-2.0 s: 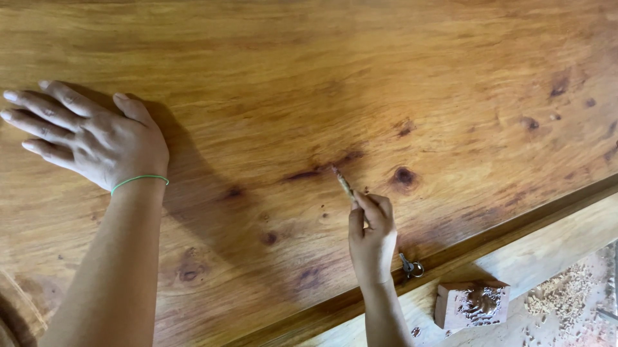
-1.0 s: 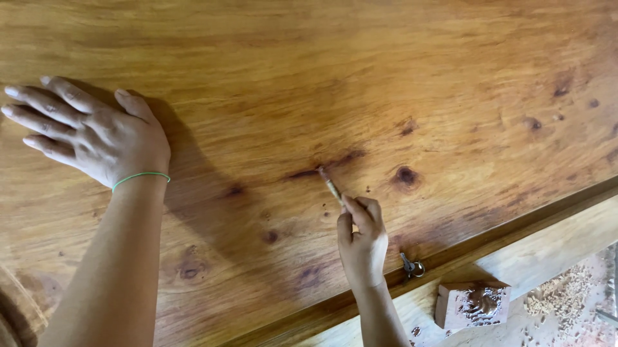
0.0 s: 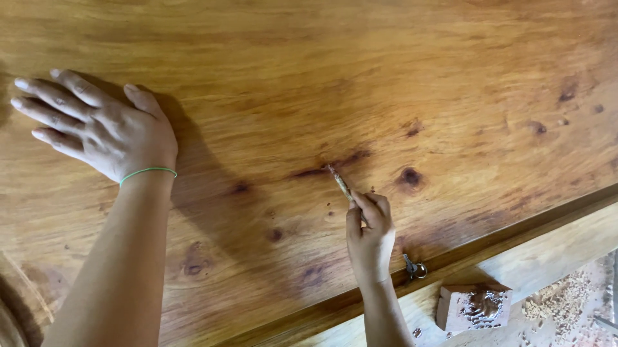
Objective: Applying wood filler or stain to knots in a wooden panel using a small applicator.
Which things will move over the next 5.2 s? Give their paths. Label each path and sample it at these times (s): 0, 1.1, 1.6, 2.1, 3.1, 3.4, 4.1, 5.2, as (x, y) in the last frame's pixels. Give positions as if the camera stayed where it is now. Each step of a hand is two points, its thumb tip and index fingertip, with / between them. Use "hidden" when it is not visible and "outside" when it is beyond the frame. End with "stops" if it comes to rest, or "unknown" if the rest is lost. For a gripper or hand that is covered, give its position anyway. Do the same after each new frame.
thin wooden applicator stick: (346, 189) (324, 185) (331, 193) (340, 195) (349, 194) (338, 193) (286, 206) (281, 210)
left hand: (124, 85)/(48, 72) (136, 88)/(76, 71) (54, 82)/outside (58, 76)/outside (58, 74)/outside (56, 74)/outside (51, 72)/outside (52, 62)/outside
right hand: (351, 205)/(353, 192) (335, 208)/(331, 193) (340, 211)/(338, 195) (347, 210)/(346, 196) (356, 207)/(354, 195) (347, 211)/(346, 197) (303, 235)/(293, 213) (296, 234)/(290, 214)

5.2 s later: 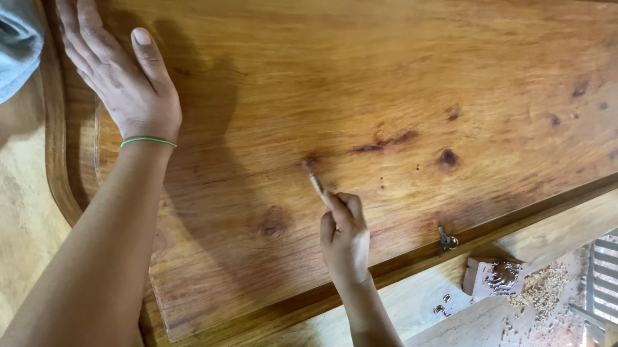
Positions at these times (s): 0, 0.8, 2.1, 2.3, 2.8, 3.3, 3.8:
thin wooden applicator stick: (319, 187) (330, 182) (300, 191) (286, 194) (364, 196) (348, 201) (307, 199)
left hand: (140, 31)/outside (138, 26)/outside (129, 28)/outside (134, 29)/outside (287, 212)/(264, 160) (302, 309)/(293, 249) (244, 236)/(213, 192)
right hand: (331, 209)/(328, 191) (341, 206)/(339, 188) (309, 202)/(309, 183) (296, 210)/(300, 190) (361, 212)/(367, 191) (345, 218)/(348, 194) (311, 225)/(308, 202)

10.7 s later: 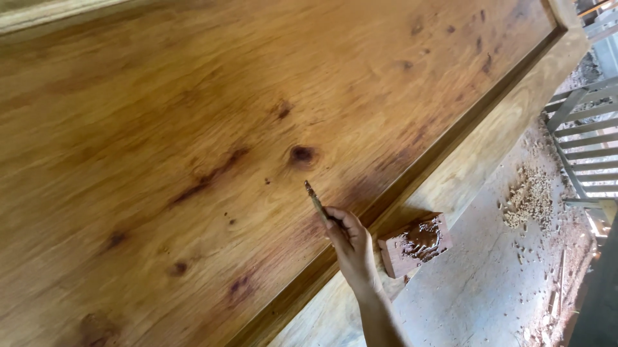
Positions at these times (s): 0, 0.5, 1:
thin wooden applicator stick: (318, 205) (283, 227) (306, 201)
right hand: (326, 224)/(324, 211) (293, 240)/(287, 232) (314, 227)/(312, 213)

